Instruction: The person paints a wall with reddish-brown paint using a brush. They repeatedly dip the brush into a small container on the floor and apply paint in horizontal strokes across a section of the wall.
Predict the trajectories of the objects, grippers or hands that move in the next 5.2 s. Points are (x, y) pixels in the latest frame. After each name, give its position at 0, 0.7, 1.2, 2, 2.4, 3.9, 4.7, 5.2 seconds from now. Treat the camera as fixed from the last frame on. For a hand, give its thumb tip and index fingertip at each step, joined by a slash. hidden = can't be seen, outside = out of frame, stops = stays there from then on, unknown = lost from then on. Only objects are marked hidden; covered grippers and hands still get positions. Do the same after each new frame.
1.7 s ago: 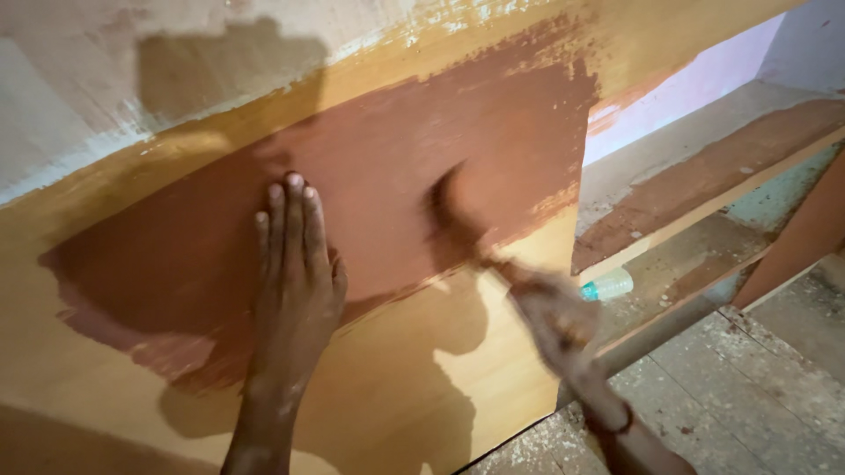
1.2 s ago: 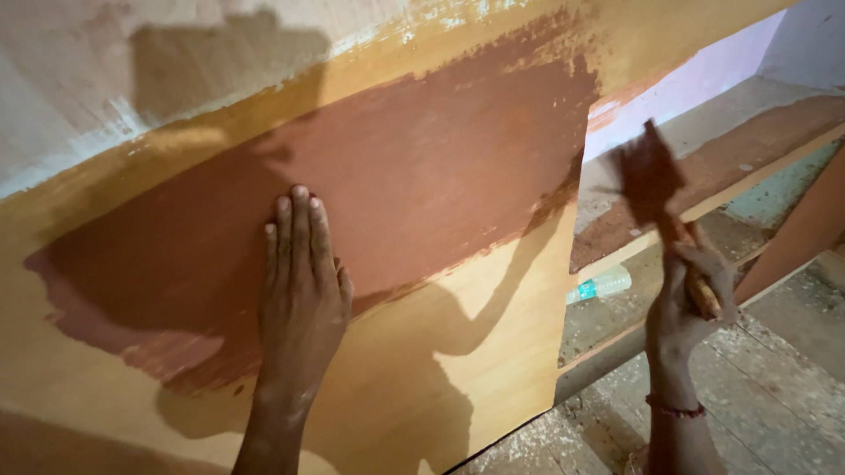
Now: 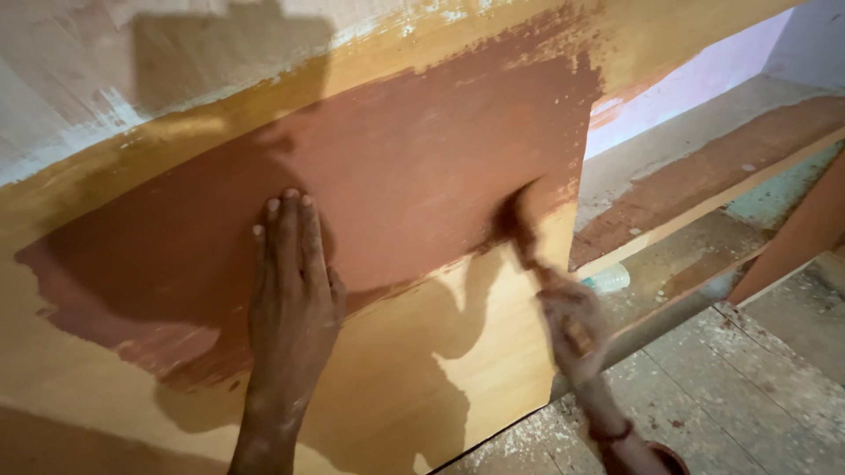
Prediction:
wide wooden-handled paintbrush: (533, 259) (636, 231) (523, 283) (471, 304) (641, 229) (549, 262) (554, 336) (686, 429)
left hand: (326, 265)/(303, 201) (339, 276)/(312, 215) (350, 298)/(317, 244) (323, 284)/(288, 238) (335, 288)/(291, 235) (358, 304)/(311, 246) (415, 349)/(382, 312) (571, 450)/(552, 399)
right hand: (546, 308)/(546, 302) (628, 269)/(632, 270) (553, 315)/(554, 320) (531, 347)/(506, 332) (630, 258)/(634, 255) (595, 283)/(584, 283) (610, 356)/(598, 343) (758, 456)/(720, 442)

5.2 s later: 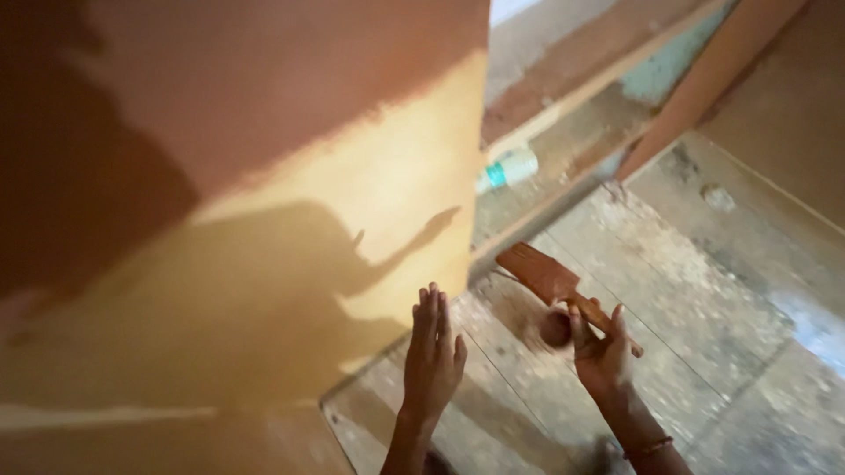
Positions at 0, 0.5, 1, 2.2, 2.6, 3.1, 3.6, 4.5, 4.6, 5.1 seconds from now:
wide wooden-handled paintbrush: (565, 293) (551, 338) (541, 343) (594, 248) (521, 119) (169, 201) hidden hidden hidden hidden
left hand: (459, 336)/(439, 294) (514, 369)/(503, 332) (536, 381)/(522, 345) (388, 396)/(342, 380) outside outside outside outside outside outside
right hand: (618, 310)/(591, 300) (573, 352)/(568, 348) (541, 350)/(537, 341) (634, 264)/(617, 258) (593, 171)/(573, 168) (290, 221)/(335, 183) unknown

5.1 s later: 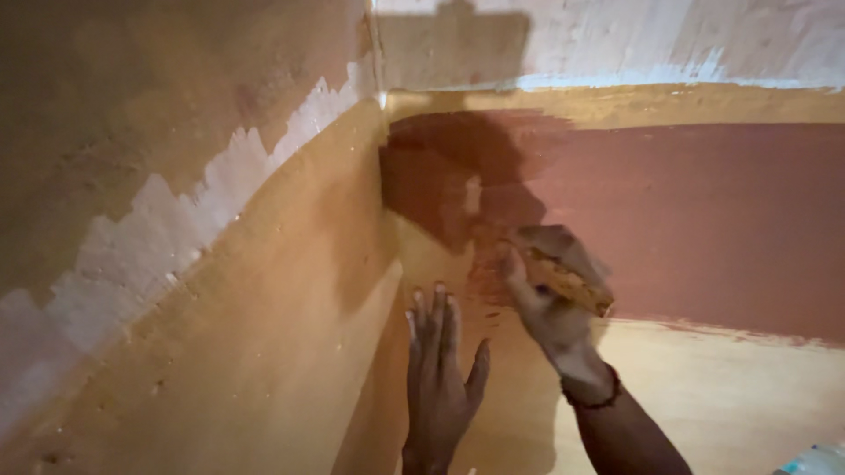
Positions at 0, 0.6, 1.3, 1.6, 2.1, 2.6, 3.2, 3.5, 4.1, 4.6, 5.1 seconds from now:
wide wooden-handled paintbrush: (486, 231) (472, 285) (607, 295) (490, 268) (476, 305) (479, 312) (632, 335) (467, 342) (484, 320) (494, 328) (605, 376)
left hand: (485, 344)/(448, 298) (474, 353)/(441, 313) (467, 353)/(429, 315) (469, 356)/(424, 316) (462, 363)/(420, 327) (470, 369)/(426, 327) (487, 369)/(443, 328) (471, 379)/(430, 342) (452, 372)/(414, 336) (456, 370)/(420, 330) (469, 372)/(430, 330)
right hand: (516, 280)/(525, 272) (496, 309)/(509, 299) (538, 313)/(547, 318) (509, 293)/(516, 294) (522, 315)/(526, 314) (503, 342)/(518, 349) (588, 394)/(583, 381) (486, 384)/(482, 349) (510, 359)/(514, 345) (516, 364)/(513, 354) (588, 433)/(582, 424)

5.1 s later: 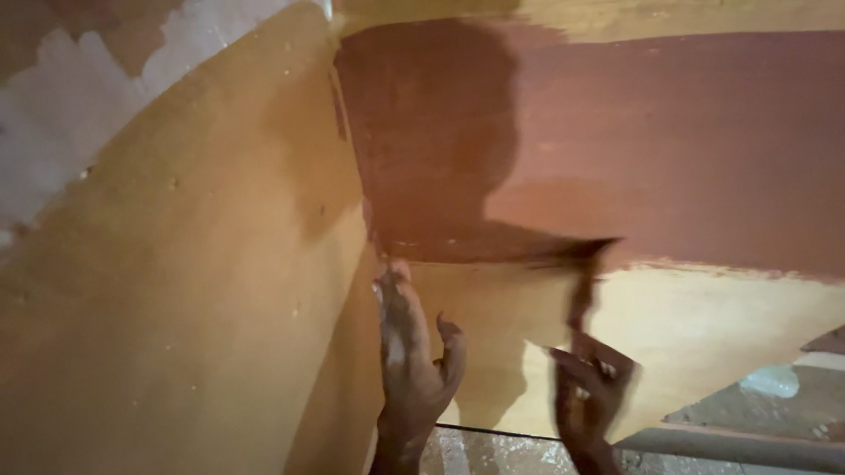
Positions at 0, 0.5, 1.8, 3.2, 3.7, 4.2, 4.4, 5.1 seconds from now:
wide wooden-handled paintbrush: (581, 311) (476, 293) outside (693, 417) outside (799, 424) outside outside
left hand: (442, 321)/(395, 283) (443, 311)/(400, 270) (554, 305)/(556, 248) (650, 334)/(667, 271) (664, 334)/(675, 268) (676, 331)/(694, 270) (678, 334)/(699, 273) (692, 337)/(710, 276)
right hand: (561, 365)/(555, 358) (513, 351)/(507, 310) outside (761, 460)/(743, 448) outside outside/(839, 472) outside outside

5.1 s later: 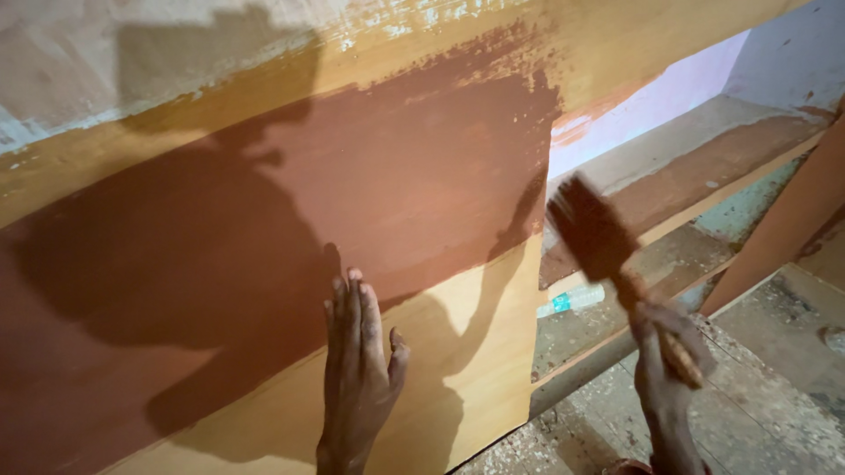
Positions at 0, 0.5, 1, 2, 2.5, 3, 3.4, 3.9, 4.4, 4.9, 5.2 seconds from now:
wide wooden-handled paintbrush: (621, 274) (632, 230) (644, 178) (696, 103) (455, 202) (574, 169) (495, 233) (500, 260) (553, 252) (383, 367) (510, 270)
left hand: (392, 332)/(362, 284) (389, 331)/(357, 283) (381, 330)/(348, 282) (362, 331)/(327, 288) (349, 310)/(313, 275) (322, 300)/(288, 255) (305, 308)/(248, 268) (303, 323)/(259, 271) (281, 347)/(227, 301) (259, 358)/(213, 318) (284, 361)/(230, 314)
right hand: (634, 316)/(634, 308) (645, 268)/(644, 270) (647, 205)/(649, 205) (656, 117)/(666, 121) (512, 213)/(515, 217) (576, 195)/(578, 195) (532, 255)/(538, 265) (500, 290)/(511, 281) (562, 289)/(561, 289) (418, 397)/(417, 386) (529, 312)/(529, 315)

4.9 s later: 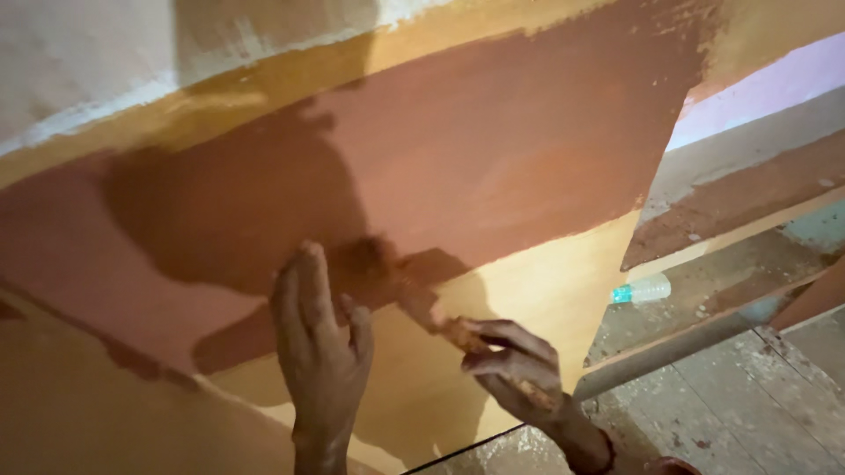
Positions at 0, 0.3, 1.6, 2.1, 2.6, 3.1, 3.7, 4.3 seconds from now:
wide wooden-handled paintbrush: (452, 327) (596, 251) (627, 274) (588, 280) (620, 277) (668, 270) (522, 344) (675, 248)
left hand: (343, 296)/(314, 249) (360, 304)/(320, 249) (368, 309)/(337, 260) (373, 312)/(346, 265) (377, 314)/(350, 265) (387, 315)/(364, 269) (389, 318)/(355, 266) (386, 320)/(339, 268)
right hand: (484, 362)/(484, 351) (610, 298)/(609, 301) (642, 302)/(627, 292) (632, 309)/(619, 305) (642, 304)/(626, 307) (689, 307)/(683, 293) (556, 374)/(554, 368) (674, 290)/(674, 278)

